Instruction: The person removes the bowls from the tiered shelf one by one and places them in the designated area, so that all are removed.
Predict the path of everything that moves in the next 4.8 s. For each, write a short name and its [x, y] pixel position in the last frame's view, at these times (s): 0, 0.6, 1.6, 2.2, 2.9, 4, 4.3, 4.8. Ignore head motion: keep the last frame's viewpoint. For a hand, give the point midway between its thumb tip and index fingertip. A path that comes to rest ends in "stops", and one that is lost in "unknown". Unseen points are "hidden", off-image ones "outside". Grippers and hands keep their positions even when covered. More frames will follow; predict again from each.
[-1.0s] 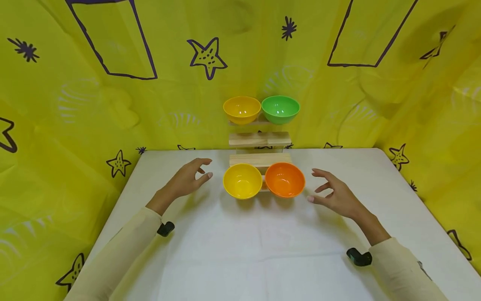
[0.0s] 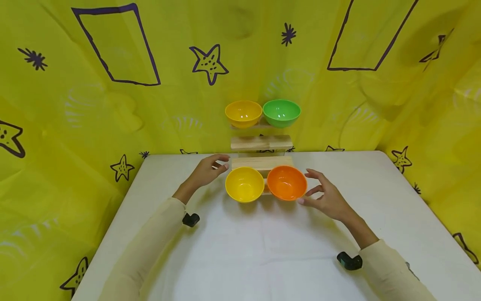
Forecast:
orange plastic bowl: [286, 183] [286, 183] [287, 184] [287, 184] [287, 184] [291, 185] [294, 187] [293, 199]
right hand: [306, 184] [302, 186] [298, 184] [295, 183] [295, 184] [299, 186] [301, 189] [302, 200]

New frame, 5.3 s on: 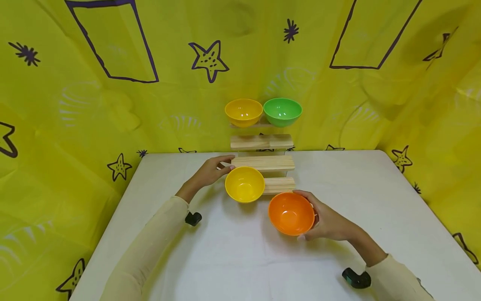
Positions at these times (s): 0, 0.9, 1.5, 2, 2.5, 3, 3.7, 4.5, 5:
orange plastic bowl: [292, 214] [277, 232] [263, 237] [254, 237] [244, 238] [233, 236] stops
right hand: [300, 214] [285, 230] [270, 234] [262, 235] [251, 236] [240, 234] [235, 235] [238, 235] [240, 235]

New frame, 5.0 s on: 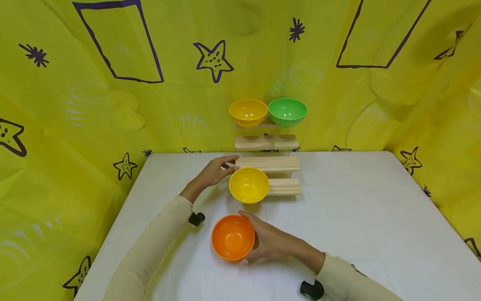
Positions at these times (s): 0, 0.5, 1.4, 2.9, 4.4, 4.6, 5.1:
yellow plastic bowl: [249, 185] [249, 185] [249, 185] [249, 185] [251, 186] [252, 188] [260, 190]
right hand: [243, 236] [256, 235] [284, 209] [262, 188] [258, 187] [260, 188] [266, 191]

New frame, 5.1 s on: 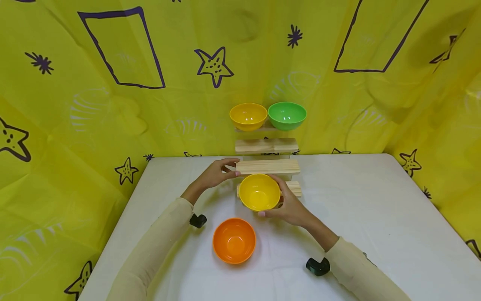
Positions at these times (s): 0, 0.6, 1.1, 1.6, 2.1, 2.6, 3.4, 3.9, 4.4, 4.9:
yellow plastic bowl: [260, 193] [269, 200] [275, 204] [277, 208] [279, 211] [280, 216] [280, 227] [280, 235] stops
right hand: [266, 194] [276, 201] [283, 205] [285, 209] [286, 211] [288, 216] [289, 228] [289, 235] stops

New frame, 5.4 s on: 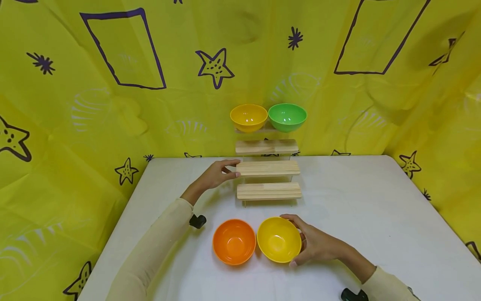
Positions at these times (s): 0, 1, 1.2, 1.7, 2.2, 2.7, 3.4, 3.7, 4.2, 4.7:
right hand: [289, 239] [303, 217] [308, 204] [317, 174] [319, 146] [316, 128] [303, 119] [301, 117] [299, 117] [300, 113]

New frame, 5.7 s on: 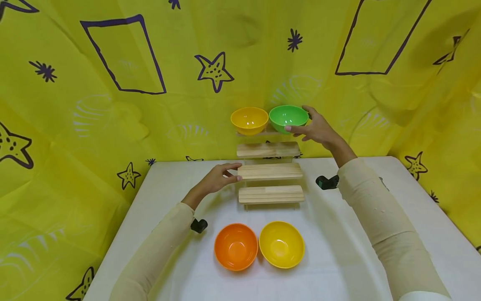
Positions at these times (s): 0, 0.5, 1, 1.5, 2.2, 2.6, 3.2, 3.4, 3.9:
green plastic bowl: [289, 119] [291, 120] [292, 121] [294, 125] [311, 144] [317, 155] [323, 177] [325, 181] [328, 192]
right hand: [299, 115] [300, 119] [301, 119] [304, 125] [322, 143] [328, 155] [333, 177] [335, 182] [338, 193]

